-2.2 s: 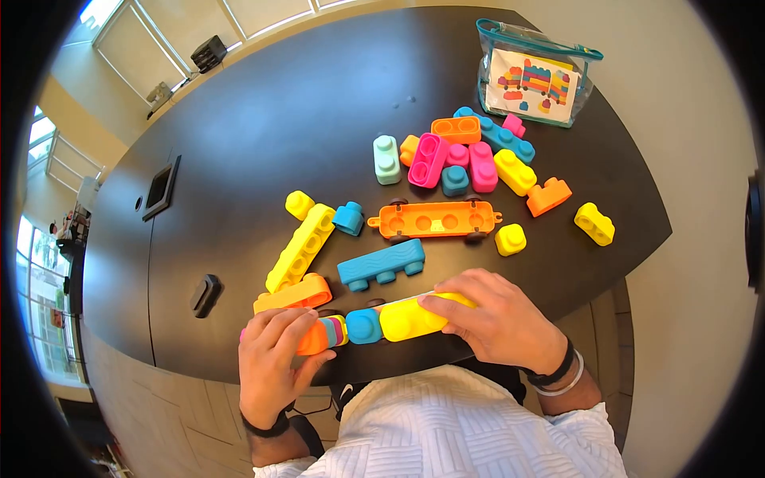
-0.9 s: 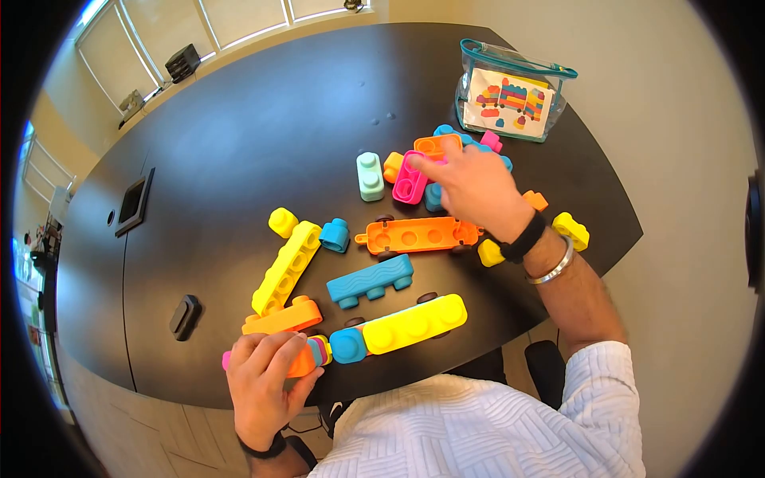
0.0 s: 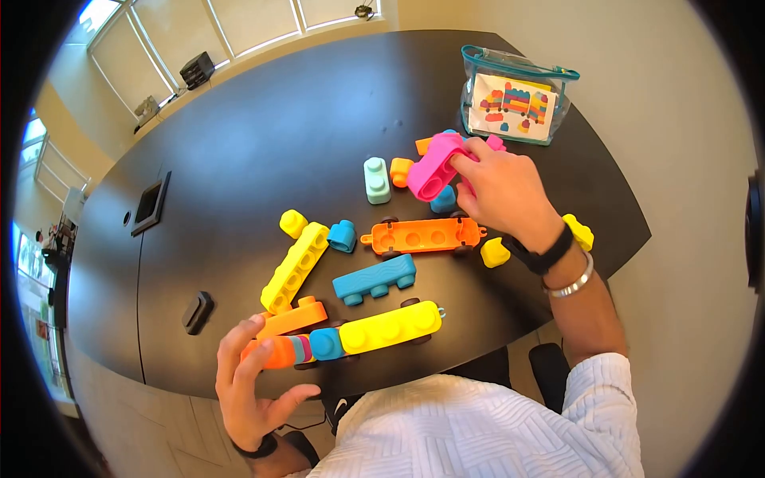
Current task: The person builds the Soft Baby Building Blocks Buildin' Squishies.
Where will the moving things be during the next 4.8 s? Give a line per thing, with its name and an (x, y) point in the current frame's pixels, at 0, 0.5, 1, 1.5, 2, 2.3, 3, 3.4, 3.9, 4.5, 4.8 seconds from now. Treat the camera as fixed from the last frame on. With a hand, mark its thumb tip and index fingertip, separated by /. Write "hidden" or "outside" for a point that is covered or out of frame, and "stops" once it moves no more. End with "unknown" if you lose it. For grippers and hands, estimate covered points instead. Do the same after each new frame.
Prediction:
toy block train: (335, 342) (335, 342) (335, 342) (335, 342) (341, 341) (347, 339) (336, 342) (335, 342) (328, 345) (279, 351) (279, 351)
pink two-stud block: (430, 173) (385, 310) (365, 328) (342, 338) (350, 339) (356, 338) (345, 343) (330, 346) (331, 345) (300, 349) hidden
pink two-stud block: hidden (433, 280) (438, 294) (426, 308) (402, 330) (408, 325) (396, 335) (384, 334) (386, 335) (386, 335) hidden
small pink block: (448, 145) (378, 253) (358, 210) stops
long blue four-stud block: (474, 152) (474, 152) (474, 152) (474, 152) (474, 152) (474, 152) (474, 152) (474, 152) (474, 150) (415, 180) (352, 341)
left hand: (323, 393)/(268, 338) (392, 354)/(354, 290) (349, 355)/(353, 336) (338, 363)/(328, 347) (349, 352)/(340, 331) (347, 351)/(351, 317) (336, 360)/(358, 317) (356, 362)/(342, 317) (349, 363)/(339, 317) (308, 363)/(248, 304) (313, 372)/(296, 319)
right hand: (467, 181)/(458, 159) (422, 305)/(400, 291) (443, 323)/(422, 308) (434, 331)/(411, 298) (418, 342)/(386, 323) (428, 337)/(392, 323) (410, 372)/(380, 334) (410, 394)/(366, 330) (507, 173)/(503, 163) (460, 232)/(475, 205) (405, 359)/(406, 340)

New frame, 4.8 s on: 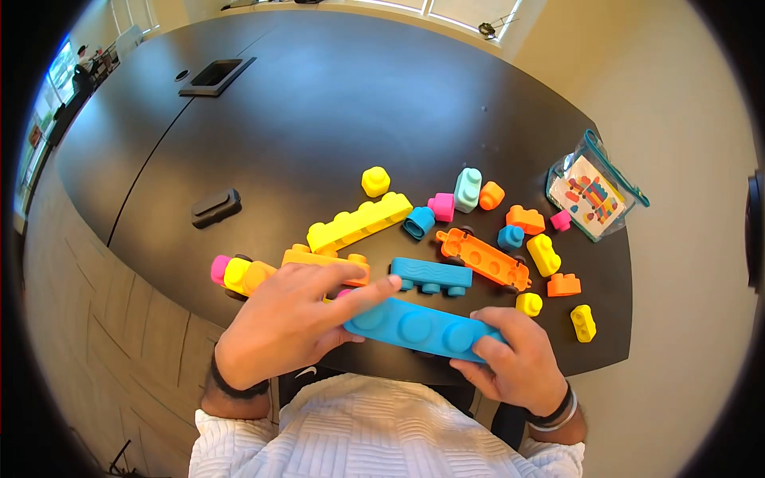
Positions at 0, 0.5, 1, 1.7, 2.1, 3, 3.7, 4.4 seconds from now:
toy block train: (257, 280) (341, 313) (343, 313) (337, 304) (274, 278) (293, 293) (267, 286) (269, 285)
long blue four-stud block: (418, 327) (404, 332) (405, 326) (405, 323) (419, 319) (326, 304) (279, 288) (287, 291)
small orange block: (491, 196) (491, 196) (491, 196) (494, 198) (359, 341) (251, 278) (225, 261) (214, 260)
orange three-stud block: (325, 262) (325, 262) (325, 262) (325, 262) (325, 262) (325, 262) (318, 265) (494, 187)
blue three-stud block: (432, 276) (432, 276) (432, 276) (432, 276) (432, 276) (432, 276) (420, 271) (502, 253)
left hand: (357, 341)/(385, 284) (340, 331)/(369, 285) (342, 331)/(362, 287) (348, 330)/(355, 284) (355, 335)/(367, 264) (269, 316)/(266, 225) (263, 342)/(251, 331) (293, 326)/(284, 300)
right hand: (453, 364)/(475, 347) (447, 365)/(439, 352) (442, 387)/(443, 342) (497, 204)/(491, 185) (364, 364)/(327, 333) (498, 297)/(522, 260) (364, 293)/(363, 277) (495, 251)/(514, 222)

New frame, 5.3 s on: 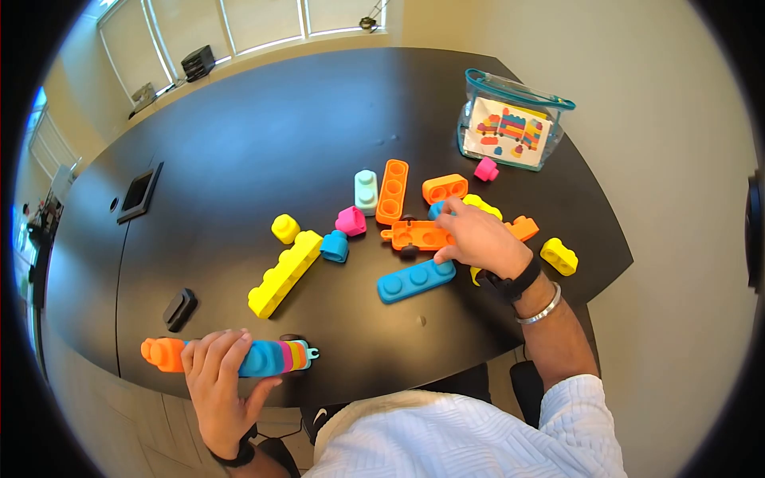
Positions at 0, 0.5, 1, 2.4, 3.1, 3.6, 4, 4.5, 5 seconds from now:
long blue four-stud block: (245, 357) (245, 354) (229, 357) stops
orange wheeled wagon base: (428, 235) (417, 232) (423, 308) (380, 340) (371, 343) (368, 342) (370, 344) (380, 343) (380, 343)
left hand: (282, 379)/(242, 335) (279, 371)/(252, 332) (186, 391)/(164, 387) (240, 391)/(219, 366) (243, 393)/(221, 372) (243, 393)/(219, 369) (240, 393)/(218, 378) (296, 429)/(280, 402) (344, 426)/(339, 394)
right hand: (434, 260)/(438, 223) (429, 246)/(434, 233) (440, 318)/(419, 307) (403, 354)/(377, 335) (386, 356)/(361, 341) (384, 355)/(360, 342) (387, 362)/(365, 343) (432, 325)/(427, 302) (485, 285)/(488, 253)

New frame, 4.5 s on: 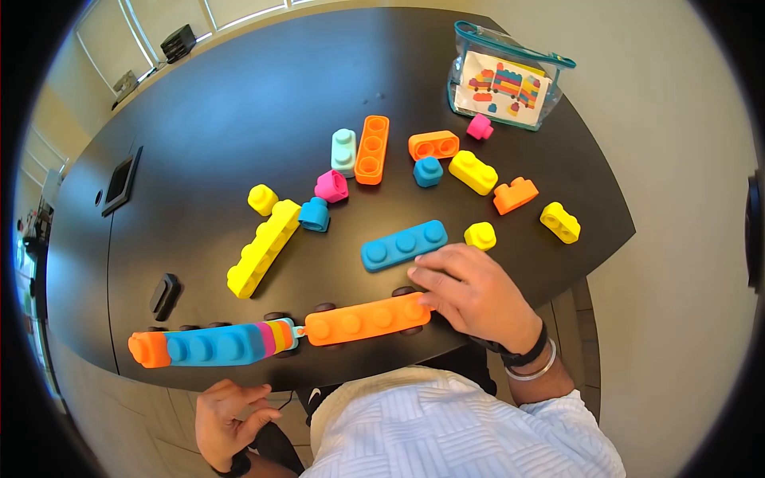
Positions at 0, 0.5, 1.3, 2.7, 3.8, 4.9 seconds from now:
toy block train: (218, 344) (218, 344) (218, 344) (272, 345) (281, 338) (283, 342)
blue three-stud block: (404, 245) (404, 245) (345, 324) (355, 325) (363, 322) (372, 321)
orange wheeled wagon base: (367, 319) (367, 319) (367, 319) (370, 304) (387, 300) hidden
small yellow block: (479, 235) (479, 235) (479, 235) (403, 313) stops
orange two-stud block: (515, 195) (515, 195) (515, 195) (515, 195) (512, 222) (328, 331)
left hand: (284, 416)/(265, 388) (331, 413)/(323, 380) (337, 393)/(322, 365) (348, 337)/(352, 295) (350, 346)/(344, 291) (320, 348)/(315, 302)
right hand: (422, 300)/(415, 274) (481, 254)/(484, 218) (390, 331)/(361, 308) (399, 335)/(394, 300) (514, 243)/(517, 210) (378, 316)/(351, 277)

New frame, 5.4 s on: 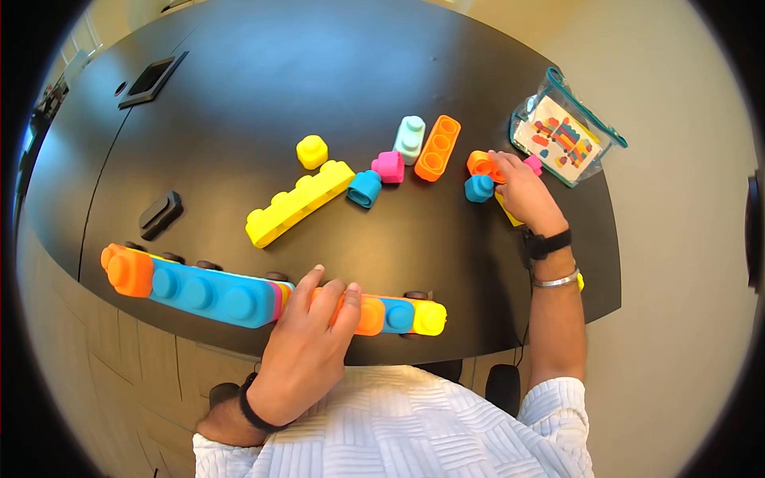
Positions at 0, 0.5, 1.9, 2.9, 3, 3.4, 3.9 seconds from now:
toy block train: (275, 301) (282, 303) (288, 304) (286, 304) (285, 306) (254, 305) (281, 307)
orange two-stud block: (484, 165) (500, 157) (427, 313) stops
yellow two-stud block: (508, 210) (508, 210) (508, 203) (495, 232) (490, 238) (348, 317) (368, 313)
left hand: (333, 325)/(355, 283) (335, 320)/(354, 284) (344, 323)/(357, 283) (345, 323)/(357, 284) (343, 323)/(358, 282) (357, 336)/(344, 298) (348, 327)/(362, 274)
right hand: (495, 185)/(488, 151) (509, 171)/(511, 146) (494, 223)/(506, 190) (501, 248)/(493, 210) (499, 256)/(488, 214) (380, 351)/(350, 318) (389, 271)/(378, 226)

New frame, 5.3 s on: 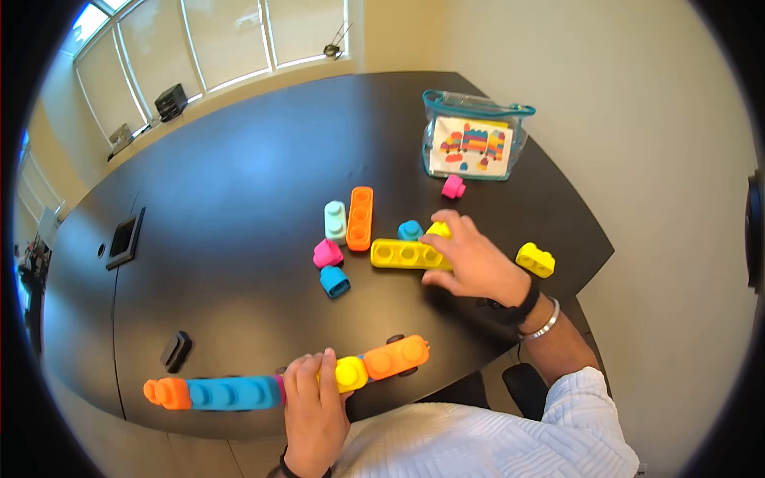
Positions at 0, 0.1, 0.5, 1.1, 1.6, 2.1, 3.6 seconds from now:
small yellow block: (439, 231) (428, 258) (373, 368) (376, 358) stops
long yellow four-stud block: (410, 253) (422, 261) (422, 261) (422, 261) (422, 261) (422, 261) (427, 278)
small blue block: (333, 282) (333, 282) (333, 282) (331, 280) (359, 298) (409, 348) (408, 343)
left hand: (340, 389)/(331, 348) (339, 387)/(330, 348) (338, 388)/(327, 349) (332, 388)/(328, 349) (334, 388)/(329, 348) (333, 387)/(326, 348) (273, 398)/(255, 386)
right hand: (425, 282)/(424, 241) (422, 290)/(402, 254) (376, 381)/(355, 350) (355, 298)/(335, 271) (359, 313)/(342, 280) (408, 371)/(390, 336) (458, 287)/(458, 252)

